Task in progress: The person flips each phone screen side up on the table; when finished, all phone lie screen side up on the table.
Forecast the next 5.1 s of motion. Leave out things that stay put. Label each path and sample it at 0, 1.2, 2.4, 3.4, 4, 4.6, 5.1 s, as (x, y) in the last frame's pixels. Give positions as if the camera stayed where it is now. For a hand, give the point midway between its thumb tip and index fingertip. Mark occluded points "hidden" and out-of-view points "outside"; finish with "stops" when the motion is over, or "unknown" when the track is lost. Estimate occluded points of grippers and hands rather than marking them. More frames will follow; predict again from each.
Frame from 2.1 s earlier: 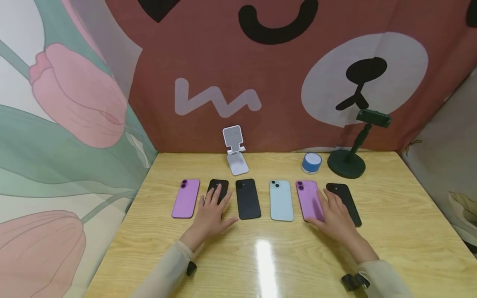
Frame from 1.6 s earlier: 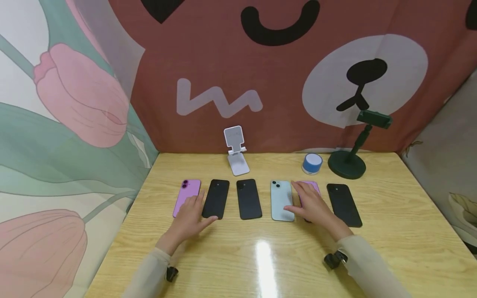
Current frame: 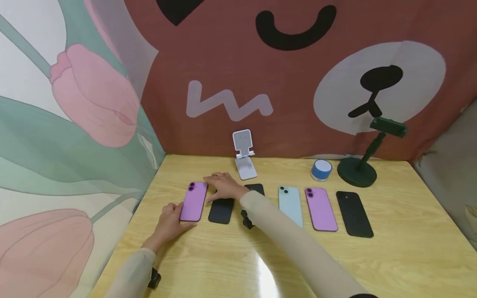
pink phone: (194, 202) (194, 202) (193, 201) (193, 193) (195, 192) (194, 191) (197, 185)
left hand: (190, 214) (190, 213) (191, 212) (188, 204) (192, 202) (194, 198) (194, 193)
right hand: (206, 190) (203, 193) (204, 192) (204, 184) (205, 183) (204, 180) (204, 174)

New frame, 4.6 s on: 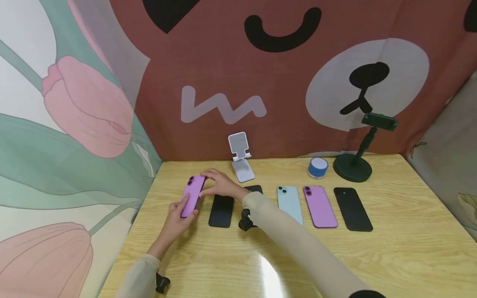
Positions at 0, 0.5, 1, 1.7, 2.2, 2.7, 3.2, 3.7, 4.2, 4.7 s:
left hand: (193, 203) (193, 198) (193, 196) (190, 200) (190, 201) (185, 206) (185, 210) stops
right hand: (202, 184) (202, 179) (204, 177) (211, 179) (211, 178) (207, 182) (203, 186) (203, 187) stops

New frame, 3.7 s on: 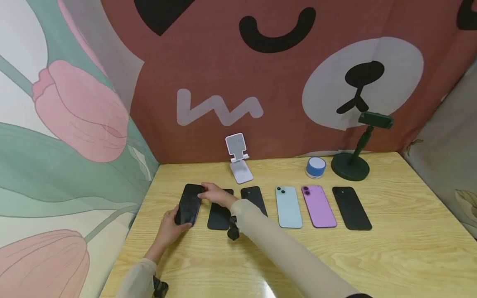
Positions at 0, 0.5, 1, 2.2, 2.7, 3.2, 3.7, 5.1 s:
black phone: (220, 213) (220, 213) (220, 213) (220, 213) (220, 213) (221, 209) (221, 209) (219, 203)
left hand: (184, 215) (184, 216) (184, 217) (214, 218) (220, 220) (220, 218) (223, 218) (220, 210)
right hand: (201, 189) (200, 192) (202, 192) (227, 188) (231, 193) (232, 199) (229, 202) (229, 194)

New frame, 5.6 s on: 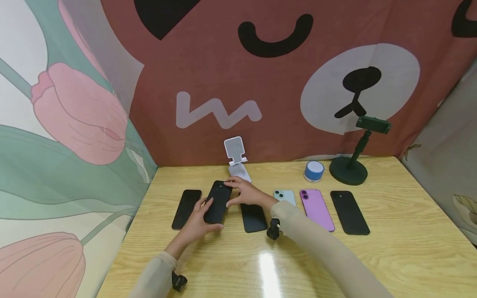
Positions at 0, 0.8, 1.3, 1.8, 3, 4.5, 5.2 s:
left hand: (219, 211) (218, 202) (212, 198) (203, 196) (216, 211) (216, 218) (217, 217)
right hand: (227, 194) (224, 187) (225, 184) (226, 184) (228, 188) (226, 194) (227, 193)

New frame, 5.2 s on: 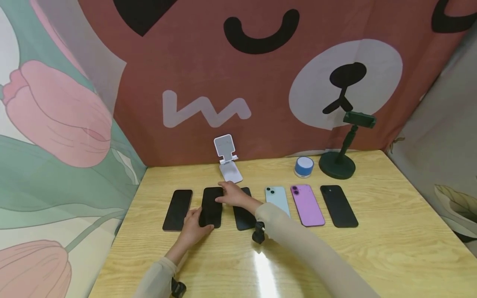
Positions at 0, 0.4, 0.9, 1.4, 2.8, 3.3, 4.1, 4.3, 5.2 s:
dark navy phone: (243, 214) (243, 214) (243, 214) (243, 214) (245, 210) (246, 208) (243, 203) stops
left hand: (208, 217) (212, 213) (231, 208) (245, 215) (246, 218) (246, 219) (243, 214) stops
right hand: (218, 191) (221, 189) (235, 186) (244, 191) (245, 196) (246, 193) (247, 186) (248, 186) (252, 183)

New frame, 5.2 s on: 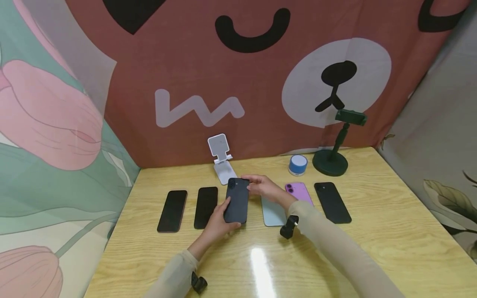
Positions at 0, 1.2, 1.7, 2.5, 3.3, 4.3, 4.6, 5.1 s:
left hand: (237, 210) (234, 200) (232, 200) (235, 204) (236, 211) stops

